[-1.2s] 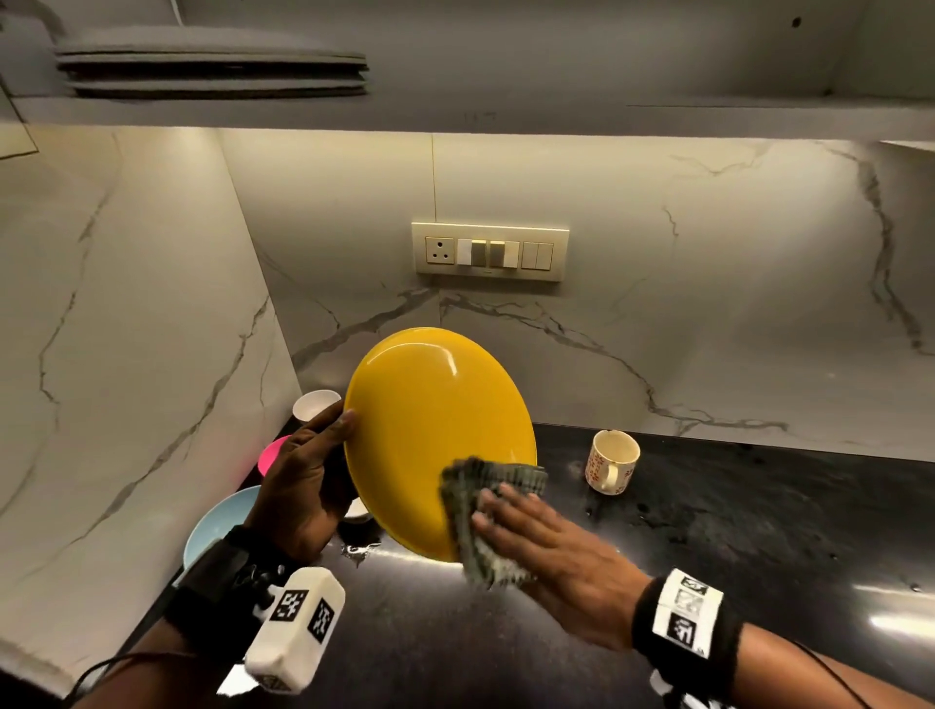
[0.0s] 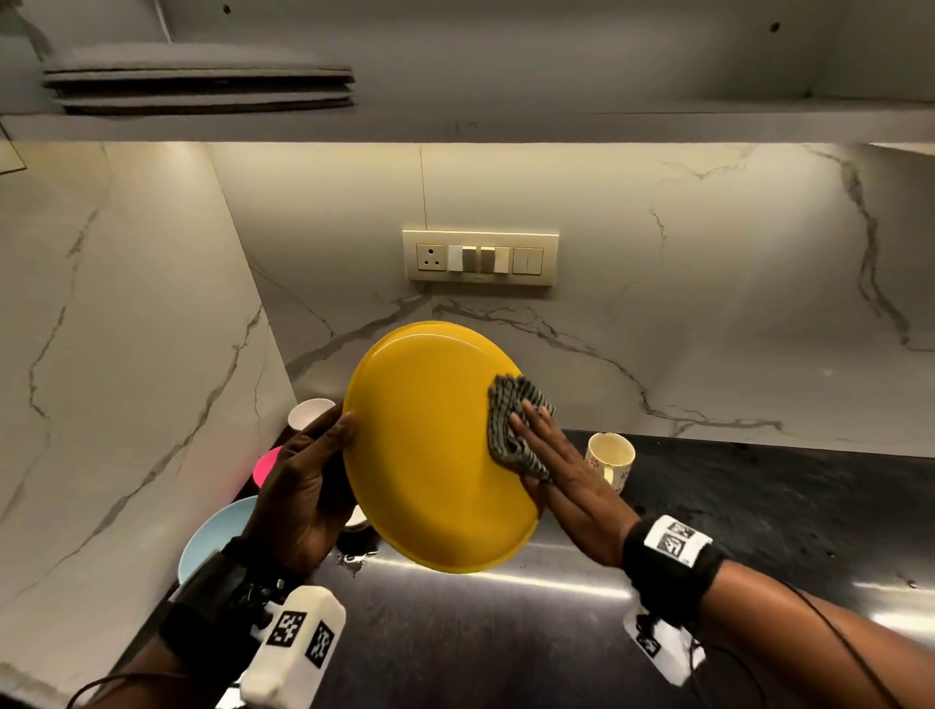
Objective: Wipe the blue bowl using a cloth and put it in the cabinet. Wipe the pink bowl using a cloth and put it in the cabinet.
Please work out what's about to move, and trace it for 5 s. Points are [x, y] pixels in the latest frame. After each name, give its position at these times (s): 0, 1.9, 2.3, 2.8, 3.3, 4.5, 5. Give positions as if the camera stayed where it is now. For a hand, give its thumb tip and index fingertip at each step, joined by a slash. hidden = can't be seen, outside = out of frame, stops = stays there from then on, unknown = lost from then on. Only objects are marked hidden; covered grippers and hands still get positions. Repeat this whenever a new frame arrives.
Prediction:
yellow plate: [443, 446] [322, 389] [264, 216] outside [387, 77] [447, 70] hidden
checkered cloth: [516, 424] [512, 659] stops
left hand: [347, 420]/[369, 392] [147, 350]/[188, 338] [47, 320]/[85, 278] [134, 77]/outside [334, 129]/[344, 63] [353, 197]/[344, 121] [280, 536]/[276, 504]
right hand: [530, 475]/[519, 419] [474, 437]/[451, 383] [539, 189]/[511, 119] [529, 19]/outside [495, 135]/[465, 62] [467, 232]/[466, 151] [505, 660]/[490, 605]

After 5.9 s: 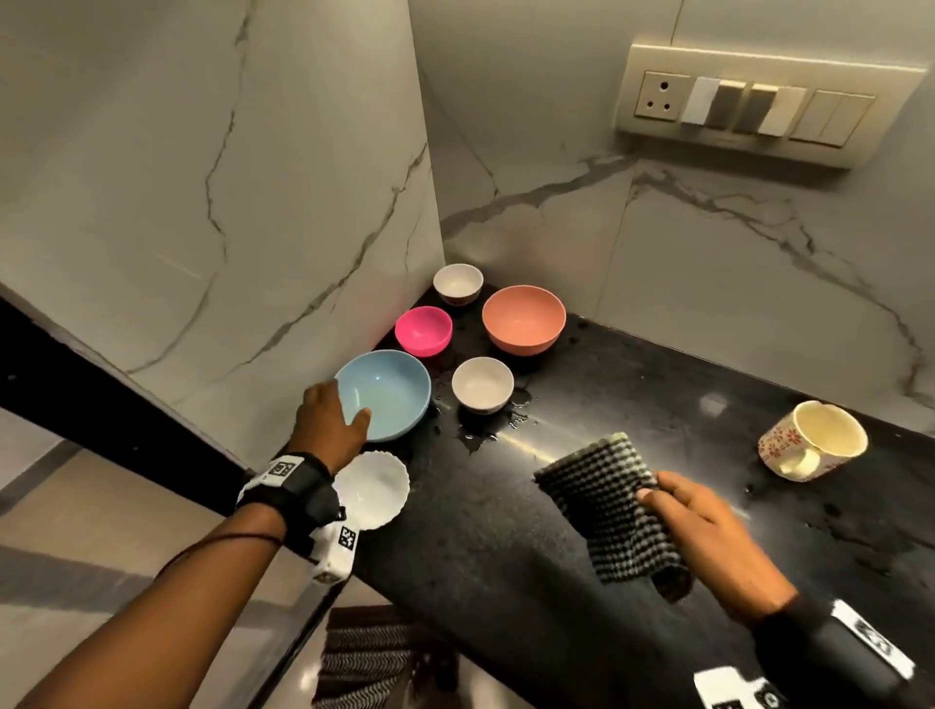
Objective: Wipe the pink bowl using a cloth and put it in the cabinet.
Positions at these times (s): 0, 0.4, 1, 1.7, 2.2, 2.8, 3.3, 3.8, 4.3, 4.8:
checkered cloth: [614, 512] [525, 452] [424, 330] [482, 432] [526, 419] [476, 422] [486, 440] [595, 326] [531, 333] [465, 357]
blue bowl: [383, 395] [370, 392] [458, 414] [505, 399] [518, 456] [519, 402] [512, 390] [541, 403] [491, 403] [494, 387]
left hand: [364, 413]/[339, 398] [338, 418]/[336, 407] [429, 394]/[428, 367] [444, 406]/[482, 350] [464, 429]/[520, 384] [451, 402]/[504, 351] [445, 386]/[491, 329] [477, 356]/[501, 378] [480, 344]/[508, 353] [450, 314]/[498, 317]
right hand: [639, 495]/[624, 503] [589, 444]/[556, 441] [493, 384]/[456, 336] [516, 523]/[499, 443] [621, 469]/[553, 395] [572, 561]/[479, 436] [523, 470]/[517, 450] [613, 379]/[583, 330] [579, 365]/[544, 306] [487, 432]/[460, 363]

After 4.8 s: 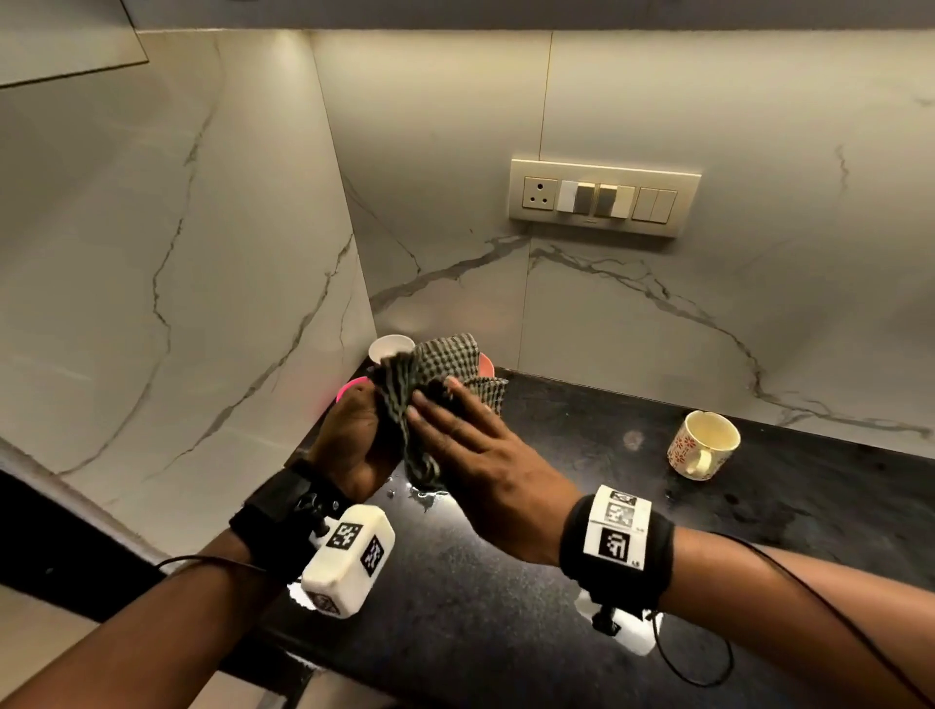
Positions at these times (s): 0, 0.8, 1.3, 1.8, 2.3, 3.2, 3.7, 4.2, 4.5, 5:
checkered cloth: [434, 387] [549, 418] [536, 344] [504, 475] [566, 412] [547, 521] [537, 549] [561, 563] stops
blue bowl: [450, 422] [451, 399] [474, 408] [469, 383] [455, 382] [423, 354] [443, 378] [489, 367] [522, 307] [634, 34]
left hand: [400, 372]/[442, 370] [406, 358]/[431, 350] [423, 355]/[442, 355] [428, 345]/[438, 340] [415, 344]/[431, 338] [374, 320]/[396, 313] [397, 341]/[418, 332] [425, 324]/[451, 321] [433, 261]/[476, 245] outside
right hand: [446, 470]/[416, 411] [558, 377]/[537, 349] [513, 338]/[501, 321] [514, 411]/[475, 418] [576, 353]/[546, 379] [546, 467]/[528, 481] [527, 599]/[518, 571] [518, 484]/[569, 367] [547, 405]/[625, 269] [620, 297]/outside

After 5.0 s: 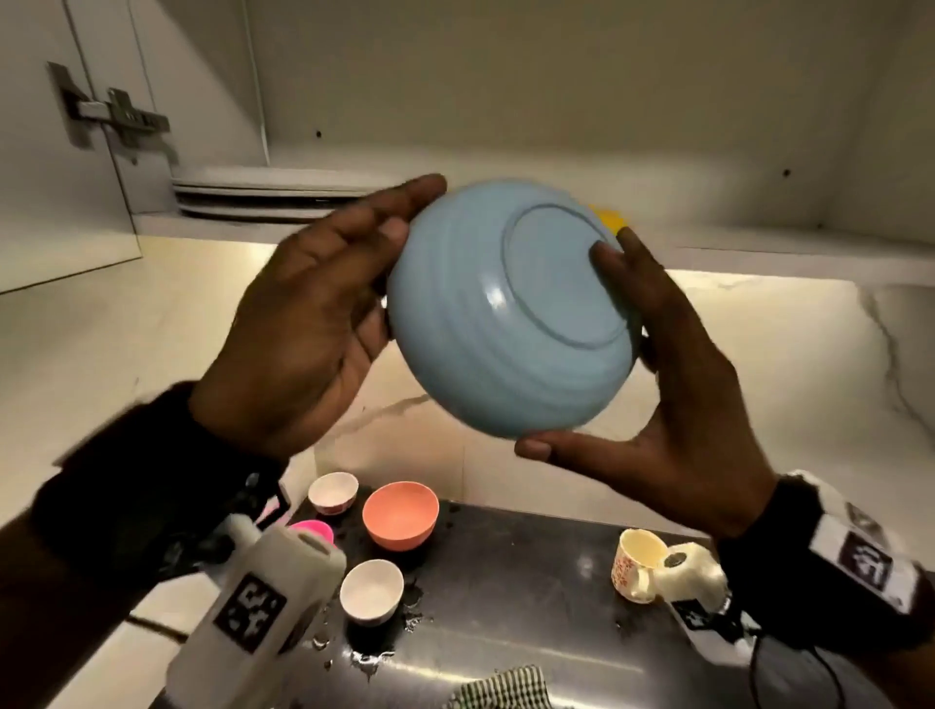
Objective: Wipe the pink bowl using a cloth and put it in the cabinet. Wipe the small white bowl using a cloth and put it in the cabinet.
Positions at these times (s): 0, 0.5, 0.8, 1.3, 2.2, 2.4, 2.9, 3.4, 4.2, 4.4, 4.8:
blue bowl: [513, 308] [695, 114] [763, 89] [847, 75] [769, 190] [754, 199] [745, 214] stops
left hand: [391, 234]/[428, 195] [634, 56]/[655, 100] outside/[789, 55] outside/[908, 40] [833, 155]/[758, 184] [797, 177]/[751, 192] [775, 201]/[737, 206] [753, 86]/[732, 78] [433, 484]/[427, 441] [395, 534]/[388, 505] [379, 552]/[363, 531]
right hand: [531, 449]/[603, 260] [759, 4]/outside outside outside [775, 180]/[785, 181] [776, 195]/[780, 178] [763, 217]/[756, 168] [721, 108]/[733, 89] [533, 553]/[509, 493] [530, 636]/[510, 582] outside/[520, 647]

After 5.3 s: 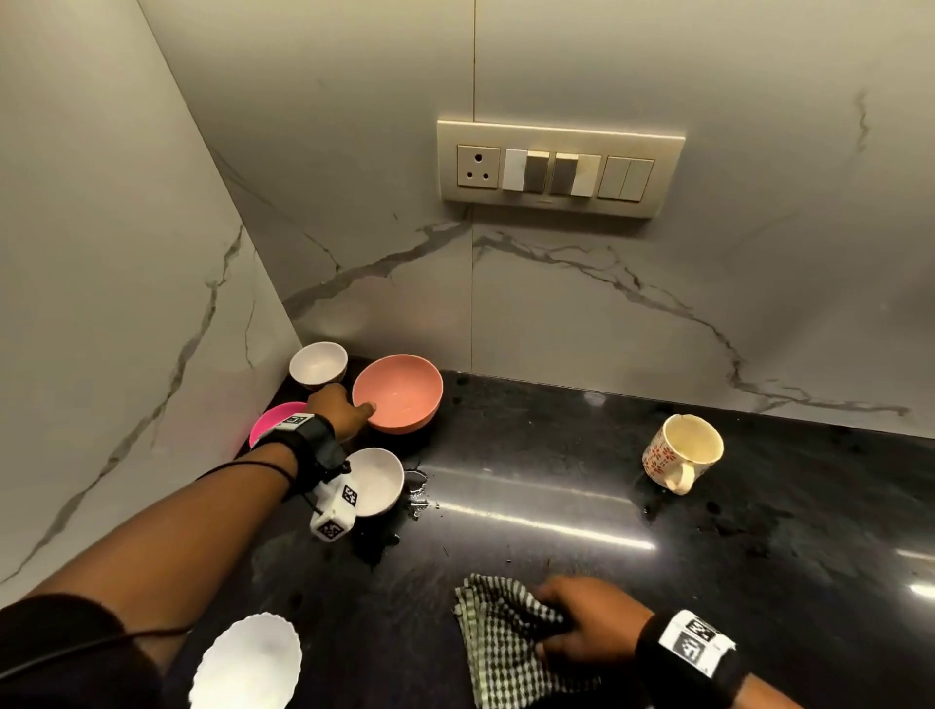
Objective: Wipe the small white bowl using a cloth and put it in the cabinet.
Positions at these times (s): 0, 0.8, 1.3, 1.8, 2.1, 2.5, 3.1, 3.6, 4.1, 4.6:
checkered cloth: [514, 643] [556, 426] [489, 443] [496, 516] [509, 520] [506, 496] [519, 562] [591, 506] [568, 452] [537, 447]
salmon pink bowl: [397, 393] [453, 385] [516, 447] [506, 526] [526, 587] [521, 542] [524, 504] [546, 538] [512, 525] [508, 547]
left hand: [374, 406]/[351, 411] [409, 386]/[396, 380] [457, 444]/[449, 429] [425, 487]/[500, 451] [481, 525]/[516, 512] [443, 490]/[505, 469] [464, 459]/[494, 401] [464, 510]/[485, 502] [483, 496]/[520, 476] [493, 455]/[527, 433]
right hand: [537, 646]/[529, 611] [562, 430]/[558, 395] [497, 508]/[456, 438] [559, 581]/[520, 533] [581, 500]/[500, 485] [575, 521]/[540, 485] [551, 566]/[497, 542] [591, 546]/[568, 484] [550, 452]/[534, 380] [530, 493]/[509, 407]

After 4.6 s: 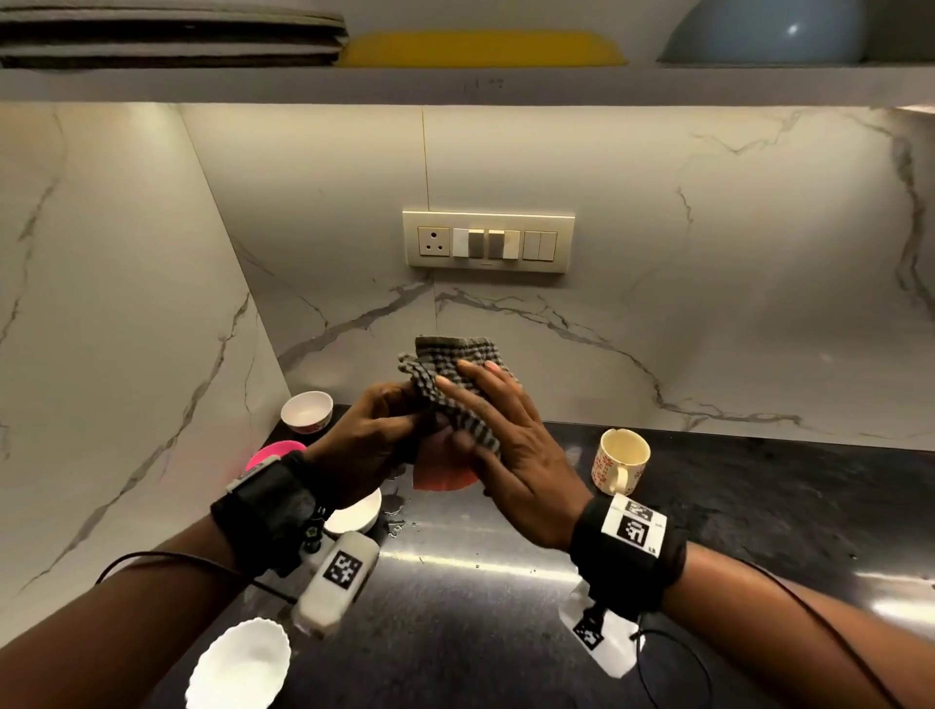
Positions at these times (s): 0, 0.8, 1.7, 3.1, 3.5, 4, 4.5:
checkered cloth: [456, 380] [480, 469] [475, 400] [504, 537] [544, 631] [544, 631] hidden
salmon pink bowl: [446, 456] [466, 378] [446, 419] [413, 422] [439, 429] [522, 382] [808, 198]
left hand: [441, 417]/[465, 402] [466, 418]/[484, 410] [460, 400]/[460, 422] [398, 410]/[410, 425] [412, 408]/[429, 403] [457, 339]/[478, 290] [707, 318]/[701, 48]
right hand: [464, 435]/[448, 378] [494, 409]/[435, 422] [470, 382]/[458, 345] [511, 561]/[499, 525] [491, 584]/[500, 494] [525, 474]/[608, 348] [909, 332]/outside

